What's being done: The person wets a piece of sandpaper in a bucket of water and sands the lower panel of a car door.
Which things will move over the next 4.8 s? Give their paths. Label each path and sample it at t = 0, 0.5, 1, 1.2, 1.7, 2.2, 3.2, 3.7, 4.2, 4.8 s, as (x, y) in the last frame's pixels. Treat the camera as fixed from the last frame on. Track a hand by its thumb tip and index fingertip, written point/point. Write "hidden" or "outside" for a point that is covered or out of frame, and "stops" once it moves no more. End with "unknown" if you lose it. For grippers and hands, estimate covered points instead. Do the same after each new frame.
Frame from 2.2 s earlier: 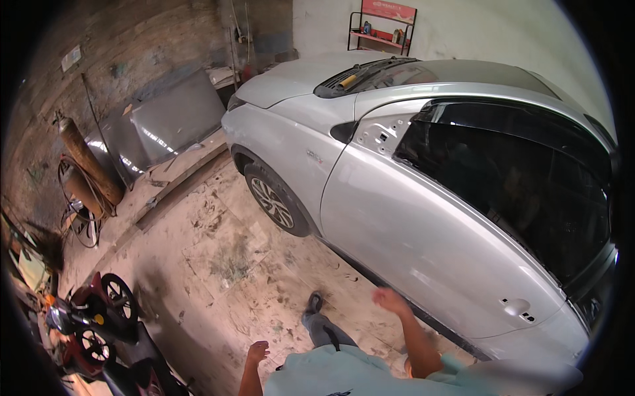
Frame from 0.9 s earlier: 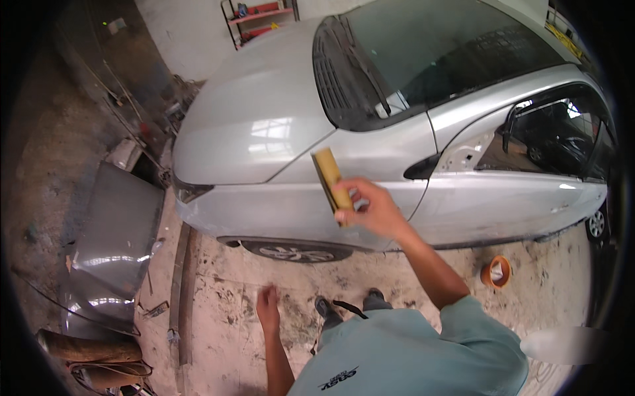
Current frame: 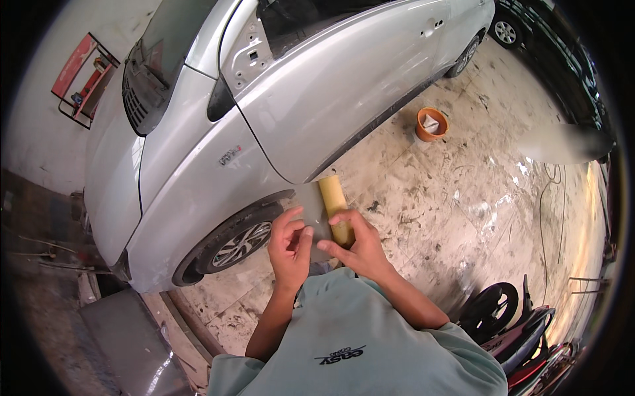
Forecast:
yellow sandpaper sheet with grey face: (312, 216) (258, 249) (227, 299) (224, 294) (214, 277) (215, 251) (430, 212) (484, 215) (520, 165) (487, 147)
folded yellow sandpaper: (336, 209) (323, 214) (161, 144) (141, 90) (149, 94) (144, 96) (144, 96) hidden hidden hidden
left hand: (310, 230)/(300, 211) (243, 264)/(243, 252) (234, 303)/(226, 304) (232, 299)/(224, 298) (217, 284)/(212, 278) (216, 257)/(214, 251) (407, 209)/(412, 206) (470, 215)/(468, 214) (516, 161)/(512, 166) (392, 187)/(386, 187)
right hand: (333, 239)/(334, 217) (329, 227)/(336, 191) (167, 153)/(160, 130) (146, 103)/(141, 91) (163, 109)/(153, 100) (149, 151)/(143, 133) (442, 227)/(441, 219) (489, 214)/(492, 208) (530, 181)/(526, 180) (489, 248)/(488, 249)

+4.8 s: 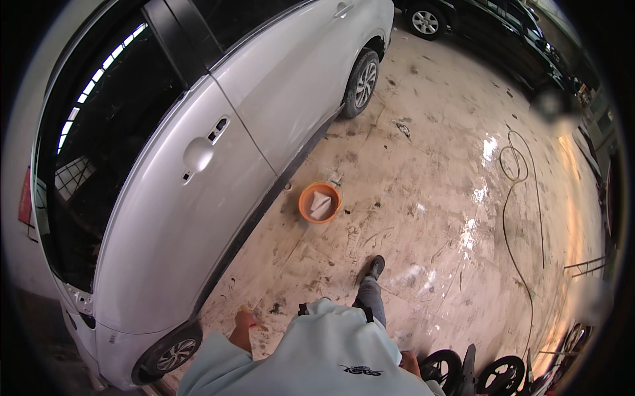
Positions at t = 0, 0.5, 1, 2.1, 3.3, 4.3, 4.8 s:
yellow sandpaper sheet with grey face: (322, 295) (309, 265) (329, 338) (327, 210) (314, 193) (333, 213) (328, 190)
left hand: (257, 319)/(252, 319) (303, 260)/(302, 263) (320, 337)/(320, 340) (332, 206)/(321, 201) (315, 191)/(315, 192) (325, 212)/(324, 212) (323, 200)/(322, 205)
right hand: (398, 352)/(399, 351) (445, 247)/(444, 245) (429, 229)/(428, 228) (343, 212)/(340, 209) (327, 191)/(325, 192) (333, 208)/(332, 205) (325, 183)/(326, 182)

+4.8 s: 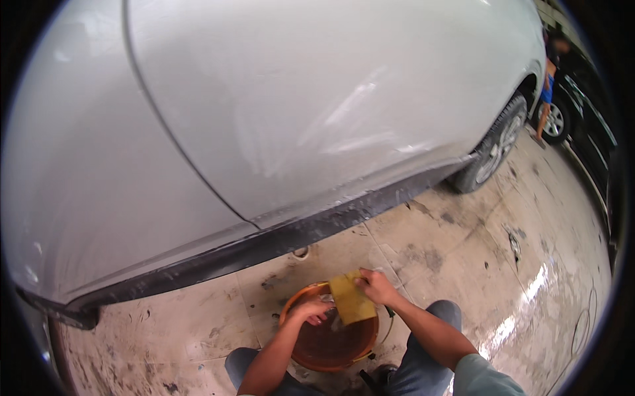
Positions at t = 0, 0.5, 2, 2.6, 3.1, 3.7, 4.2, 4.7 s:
yellow sandpaper sheet with grey face: (352, 298) (334, 308) (330, 282) (334, 288) (322, 290) (324, 321) hidden hidden
left hand: (331, 303)/(326, 309) (311, 290)/(320, 293) (315, 291)/(322, 283) (314, 284)/(333, 280) (314, 286)/(329, 282) (331, 300)/(322, 309) (326, 319)/(319, 320) (287, 281)/(288, 273)
right hand: (354, 282)/(357, 278) (332, 290)/(330, 286) (346, 265)/(353, 264) (347, 268)/(352, 265) (326, 301)/(330, 268) (327, 332)/(324, 308) (330, 334)/(323, 321) (323, 337)/(319, 332)

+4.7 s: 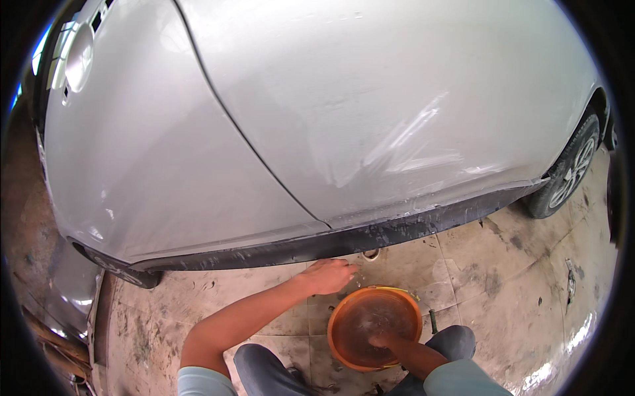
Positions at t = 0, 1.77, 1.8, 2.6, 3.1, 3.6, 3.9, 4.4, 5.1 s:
yellow sandpaper sheet with grey face: hidden (359, 158) (340, 163) (385, 137) (351, 157) (384, 139) (383, 138) (332, 178) (351, 180)
left hand: (348, 279)/(351, 272) (115, 199)/(100, 169) stops
right hand: (370, 339)/(368, 333) (363, 156)/(403, 138) (344, 159)/(376, 139) (345, 158)/(386, 118) (316, 174)/(355, 135) (322, 170)/(363, 132) (327, 168)/(372, 129) (312, 179)/(350, 144) (323, 186)/(362, 158)

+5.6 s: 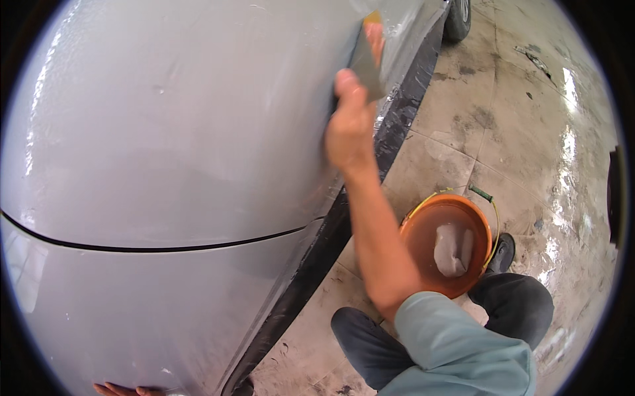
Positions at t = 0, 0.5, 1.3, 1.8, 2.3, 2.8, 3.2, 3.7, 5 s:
yellow sandpaper sheet with grey face: (365, 61) (326, 179) (374, 64) (360, 92) (290, 204) (266, 157) (280, 239) (244, 225) hidden
left hand: (140, 388)/(105, 381) (141, 387)/(104, 379) (139, 385)/(118, 388) (141, 389)/(108, 385) (138, 390)/(106, 382) unknown
right hand: (332, 108)/(367, 51) (310, 178)/(347, 124) (359, 76)/(389, 33) (330, 143)/(366, 83) (268, 241)/(297, 166) (253, 244)/(250, 166) (269, 272)/(239, 230) (263, 261)/(221, 227) (435, 224)/(431, 229)

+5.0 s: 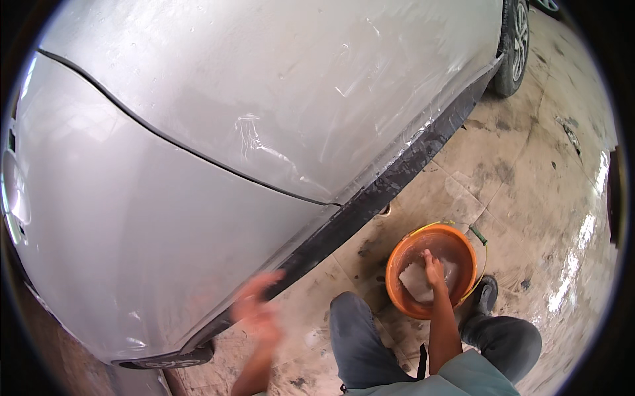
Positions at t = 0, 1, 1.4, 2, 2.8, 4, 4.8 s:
yellow sandpaper sheet with grey face: hidden (418, 268) (425, 272) (414, 260) hidden (290, 133) (345, 46)
left hand: (285, 302)/(275, 278) (416, 270)/(420, 264) (414, 277)/(417, 275) (416, 269)/(414, 261) (382, 264)/(384, 247) (98, 298)/(71, 279) (95, 298)/(67, 281)
right hand: (430, 252)/(425, 256) (436, 260)/(437, 259) (439, 261)/(442, 260) (419, 267)/(431, 246) (434, 255)/(425, 255) (281, 149)/(291, 93) (326, 95)/(337, 34)

